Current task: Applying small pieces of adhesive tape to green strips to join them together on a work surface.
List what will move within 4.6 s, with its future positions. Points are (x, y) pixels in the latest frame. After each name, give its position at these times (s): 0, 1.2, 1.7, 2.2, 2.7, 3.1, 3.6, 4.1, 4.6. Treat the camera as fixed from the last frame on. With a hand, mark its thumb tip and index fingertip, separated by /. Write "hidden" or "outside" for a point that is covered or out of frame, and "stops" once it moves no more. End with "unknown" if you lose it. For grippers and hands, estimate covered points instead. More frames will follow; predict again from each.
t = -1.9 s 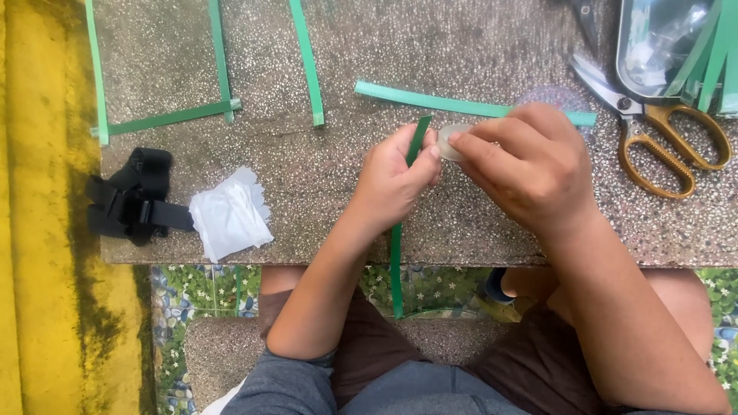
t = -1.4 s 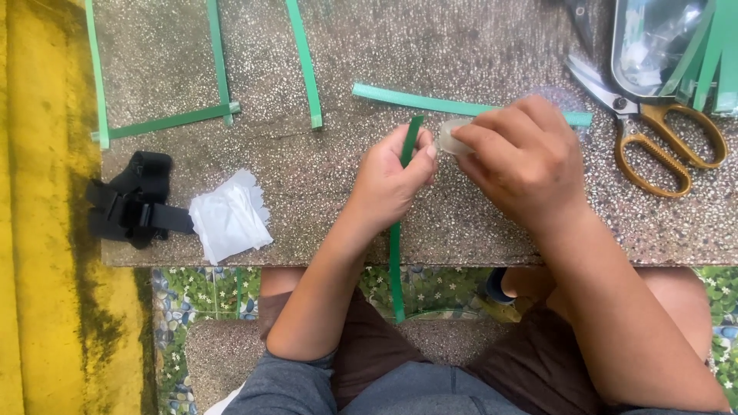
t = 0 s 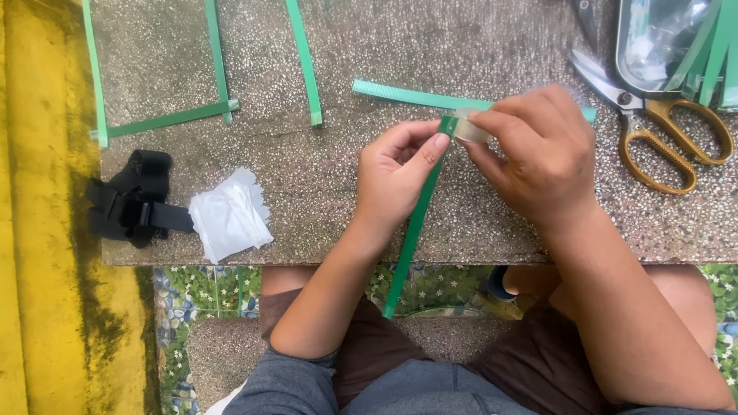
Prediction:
dark green plastic strip: (416, 217) (416, 219) (414, 220) (410, 223) (408, 224) (408, 220) (404, 215) (401, 212) (410, 211)
left hand: (444, 142)/(445, 124) (444, 141)/(445, 129) (440, 139)/(442, 140) (438, 131)/(435, 153) (436, 134)/(435, 150) (443, 143)/(440, 126) stops
right hand: (461, 126)/(479, 120) (461, 122)/(476, 120) (462, 124)/(472, 120) (452, 127)/(466, 126) (453, 130)/(466, 127) (455, 126)/(472, 124) (463, 121)/(473, 120) (464, 125)/(472, 122) (454, 124)/(488, 129)

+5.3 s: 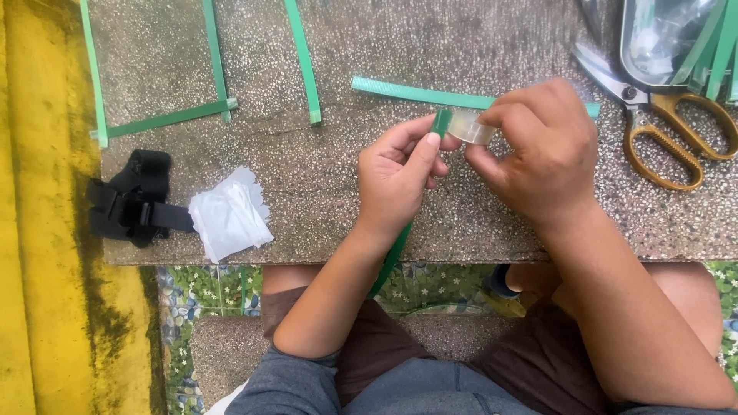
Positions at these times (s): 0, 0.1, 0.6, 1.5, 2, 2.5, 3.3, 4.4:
dark green plastic strip: (413, 207) (413, 208) (415, 206) (408, 203) (409, 226) (410, 230) (409, 231) (416, 215)
left hand: (436, 140)/(443, 117) (437, 140)/(442, 118) (438, 139)/(443, 119) (453, 148)/(444, 113) (437, 138)/(446, 120) (435, 133)/(443, 127) (436, 133)/(442, 132) (444, 141)/(450, 130)
right hand: (463, 118)/(493, 123) (469, 116)/(493, 123) (464, 116)/(493, 122) (471, 116)/(494, 124) (470, 120)/(488, 125) (469, 118)/(494, 124) (476, 115)/(498, 125) (487, 113)/(497, 123)

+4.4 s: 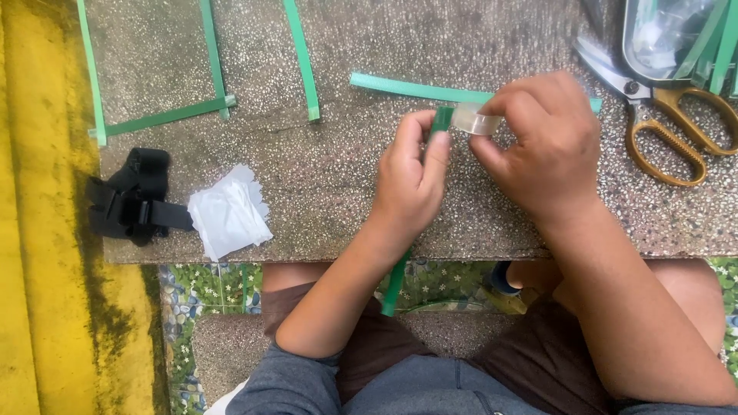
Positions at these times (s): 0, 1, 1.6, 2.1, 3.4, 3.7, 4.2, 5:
left hand: (444, 137)/(449, 126) (445, 136)/(447, 114) (438, 130)/(447, 119) (435, 130)/(443, 120) (444, 133)/(448, 107) (441, 133)/(448, 110) (434, 126)/(439, 111) (449, 137)/(462, 139)
right hand: (487, 109)/(496, 118) (459, 115)/(497, 116) (486, 112)/(506, 118) (487, 109)/(506, 114) (478, 109)/(496, 118) (476, 110)/(502, 119) (496, 111)/(507, 118) (494, 108)/(512, 115)

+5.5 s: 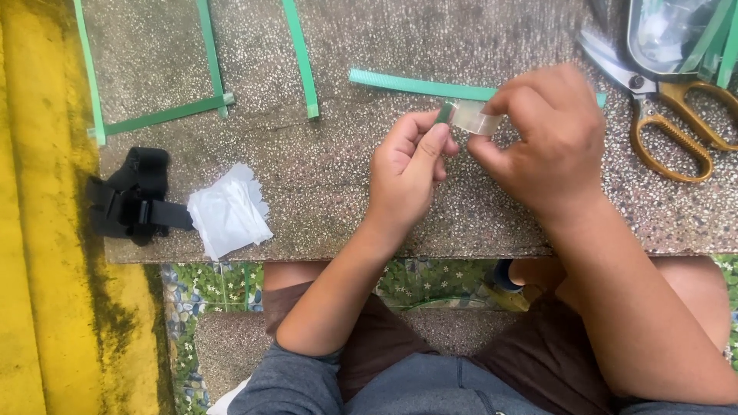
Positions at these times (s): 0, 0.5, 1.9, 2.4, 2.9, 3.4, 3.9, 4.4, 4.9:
dark green plastic strip: (409, 202) (420, 199) (419, 219) (413, 222) (413, 220) (406, 208) (403, 197) (416, 203) (418, 202)
left hand: (443, 130)/(453, 124) (441, 127)/(452, 122) (439, 126)/(452, 125) (433, 122)/(444, 123) (435, 122)/(443, 133) (459, 137)/(447, 142) (443, 132)/(445, 118) (440, 128)/(452, 125) (442, 127)/(449, 125)
right hand: (477, 109)/(500, 115) (489, 108)/(503, 114) (481, 114)/(498, 124) (491, 109)/(503, 119) (494, 109)/(507, 118) (492, 107)/(508, 118) (485, 109)/(497, 120) (480, 110)/(502, 117) (488, 109)/(501, 119)

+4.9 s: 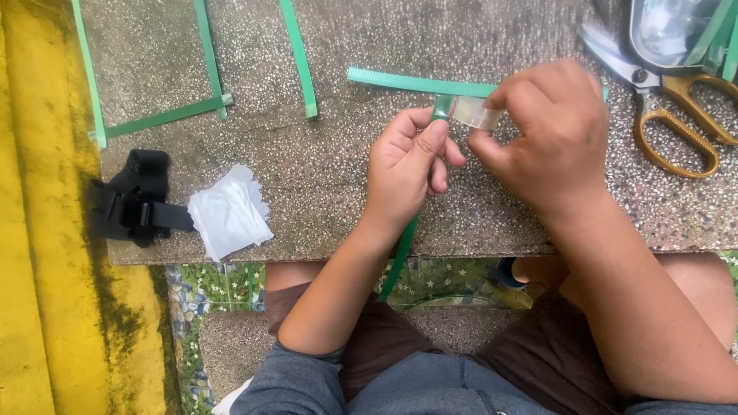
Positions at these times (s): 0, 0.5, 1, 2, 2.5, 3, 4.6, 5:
dark green plastic strip: (417, 202) (419, 201) (422, 198) (336, 194) (327, 158) (327, 151) (334, 148) (366, 182)
roll of clear tape: (476, 113) (477, 113) (477, 114) (434, 154) (426, 153) (426, 152) (419, 144) (454, 162)
scissors with yellow-brown handles: (660, 90) (660, 90) (660, 90) (664, 90) (660, 93) (573, 140) (638, 85) (634, 87)
light green plastic strip: (476, 89) (476, 89) (476, 89) (476, 89) (476, 89) (461, 91) (468, 95) (468, 95)
left hand: (440, 126)/(447, 123) (440, 127)/(443, 125) (442, 127)/(443, 130) (404, 159)/(406, 162) (416, 142)/(411, 153) (418, 138)/(414, 153) (425, 154)/(410, 140) (444, 181)/(439, 158)
right hand: (488, 106)/(501, 116) (488, 108)/(503, 113) (485, 112)/(502, 116) (677, 111)/(715, 86) (681, 130)/(707, 105) (598, 170)/(603, 116) (648, 100)/(657, 74) (608, 114)/(639, 77)

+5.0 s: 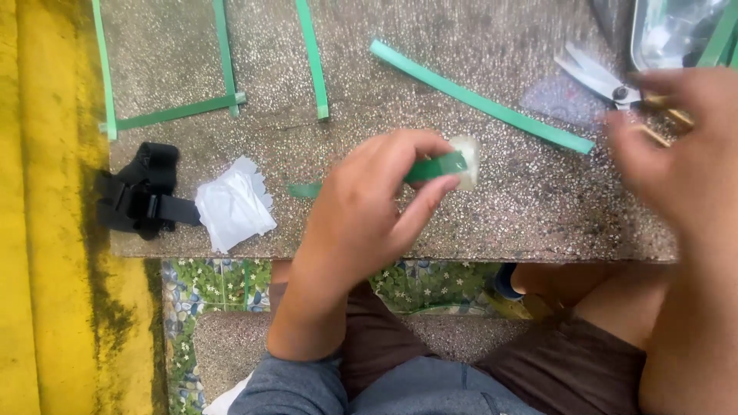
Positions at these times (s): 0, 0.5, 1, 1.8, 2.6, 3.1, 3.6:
dark green plastic strip: (378, 179) (391, 233) (402, 245) (402, 257) (371, 205) (373, 191) (369, 192)
roll of clear tape: (465, 163) (504, 183) (494, 169) (490, 157) (462, 163) (457, 171) (450, 185)
scissors with yellow-brown handles: (634, 101) (653, 105) (653, 105) (653, 105) (653, 105) (634, 143) (624, 162)
left hand: (454, 180)/(449, 158) (476, 200)/(468, 156) (459, 182)/(468, 142) (451, 157)/(469, 139) (444, 165)/(456, 145) (466, 188)/(457, 167) (455, 201)/(454, 181)
right hand: (610, 126)/(640, 92) (476, 195)/(501, 173) (478, 181)/(504, 167) (484, 161)/(483, 151) (595, 120)/(599, 93) unknown

